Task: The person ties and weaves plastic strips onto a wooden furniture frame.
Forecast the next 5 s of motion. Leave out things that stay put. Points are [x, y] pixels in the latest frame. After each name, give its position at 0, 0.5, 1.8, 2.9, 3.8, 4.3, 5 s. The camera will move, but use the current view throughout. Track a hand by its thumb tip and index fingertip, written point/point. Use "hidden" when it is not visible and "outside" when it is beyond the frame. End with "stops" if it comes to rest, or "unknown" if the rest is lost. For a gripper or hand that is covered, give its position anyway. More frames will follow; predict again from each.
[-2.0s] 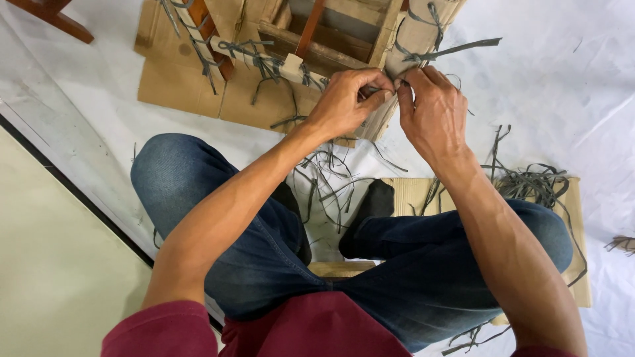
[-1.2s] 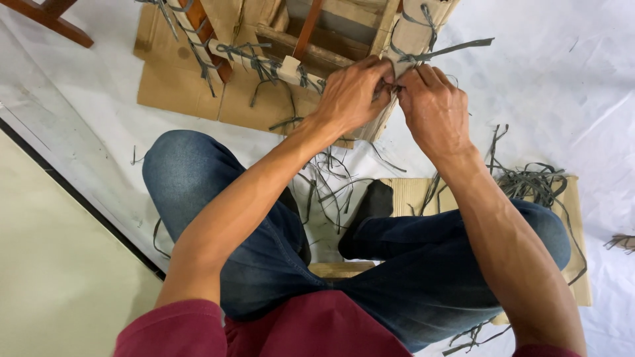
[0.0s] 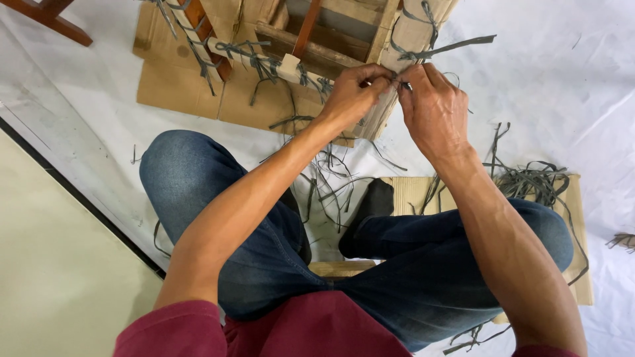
left hand: [384, 79]/[394, 84] [384, 84]/[388, 77] [386, 85]/[382, 89] [396, 85]/[396, 79] [377, 72]/[378, 72] [398, 82]/[397, 75] [404, 86]/[403, 80]
right hand: [400, 88]/[405, 81] [396, 86]/[404, 83] [397, 86]/[404, 84] [408, 89]/[416, 93] [418, 84]/[423, 90] [418, 80]/[422, 82] [409, 82]/[410, 78]

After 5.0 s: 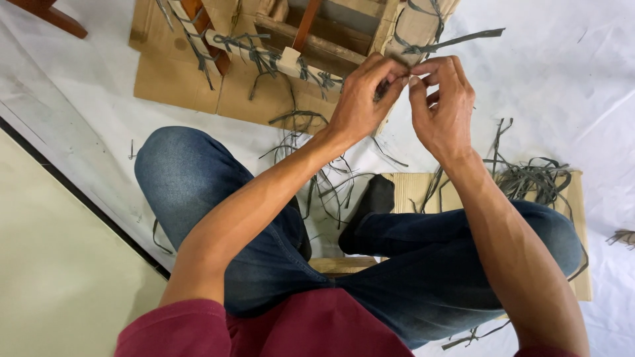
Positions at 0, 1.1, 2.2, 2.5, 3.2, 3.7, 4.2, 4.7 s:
left hand: [410, 82]/[409, 75] [397, 77]/[392, 70] [389, 82]/[391, 78] [390, 81]/[391, 77] [391, 81]/[391, 77] [391, 81]/[390, 77] [393, 82]/[392, 75] [389, 76]/[385, 74]

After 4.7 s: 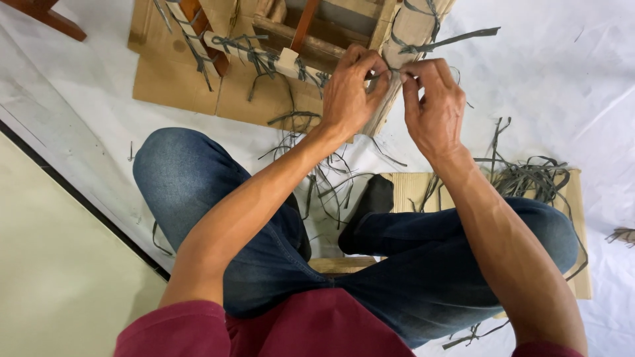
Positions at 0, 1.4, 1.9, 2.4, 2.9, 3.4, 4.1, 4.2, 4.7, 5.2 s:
dark grey plastic strip: [395, 70] [399, 69] [401, 66] [405, 68] [406, 69] [408, 69] [405, 69] stops
left hand: [386, 75]/[381, 73] [395, 80]/[393, 71] [390, 80]/[392, 67] [398, 75]/[401, 63] [399, 74]/[399, 69] [400, 81]/[401, 66] [397, 79]/[398, 72] [397, 79]/[398, 69] [396, 77]/[395, 70] [395, 75]/[393, 67]

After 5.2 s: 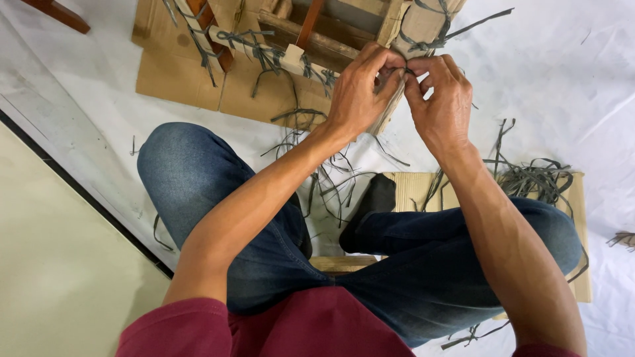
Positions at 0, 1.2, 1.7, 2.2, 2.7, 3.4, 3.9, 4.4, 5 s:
left hand: [401, 74]/[399, 66] [403, 77]/[400, 71] [399, 74]/[397, 77] [402, 75]/[402, 69] [398, 75]/[400, 69] [395, 80]/[397, 73] [389, 75]/[391, 69] [390, 75]/[392, 70] [322, 143]/[321, 141]
right hand: [408, 76]/[411, 69] [410, 80]/[413, 77] [412, 82]/[414, 78] [408, 76]/[413, 75] [406, 76]/[413, 76] [409, 75]/[403, 55] [421, 72]/[423, 71] [419, 82]/[438, 66] [424, 104]/[432, 103]

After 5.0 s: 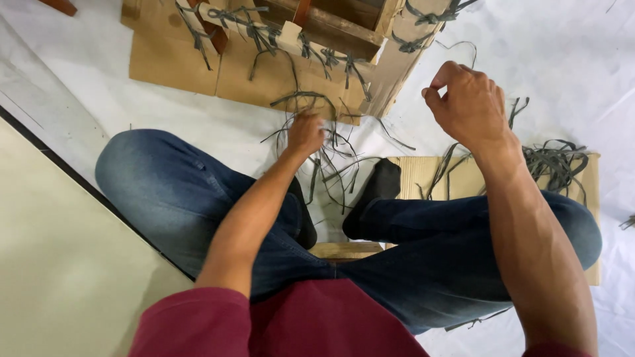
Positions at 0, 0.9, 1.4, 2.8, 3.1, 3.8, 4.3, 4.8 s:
dark grey plastic strip: [306, 94] [318, 89] [392, 87] [469, 43] [445, 60] [464, 53] [424, 82] [398, 81]
left hand: [324, 131]/[323, 129] [306, 104]/[297, 89] [359, 96]/[361, 92] [362, 58]/[369, 38] [385, 52]/[400, 17] [361, 69]/[366, 65] [373, 85]/[378, 80] [380, 96]/[382, 85]
right hand: [430, 91]/[439, 90] [422, 97]/[429, 97] [400, 112]/[401, 107] [483, 47]/[473, 49] [436, 59]/[428, 55] [446, 74]/[443, 60] [417, 95]/[409, 83] [397, 90]/[399, 86]

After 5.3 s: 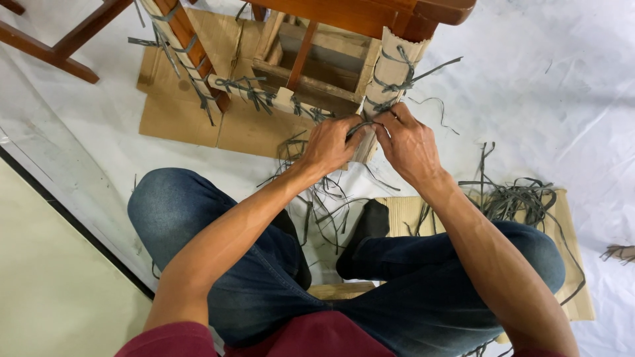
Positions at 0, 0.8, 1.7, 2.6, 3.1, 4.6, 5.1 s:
left hand: [366, 129]/[361, 129] [368, 130]/[364, 128] [376, 148]/[372, 147] [377, 134]/[367, 139] [365, 128]/[363, 117] [362, 132]/[370, 118] [365, 130]/[368, 123]

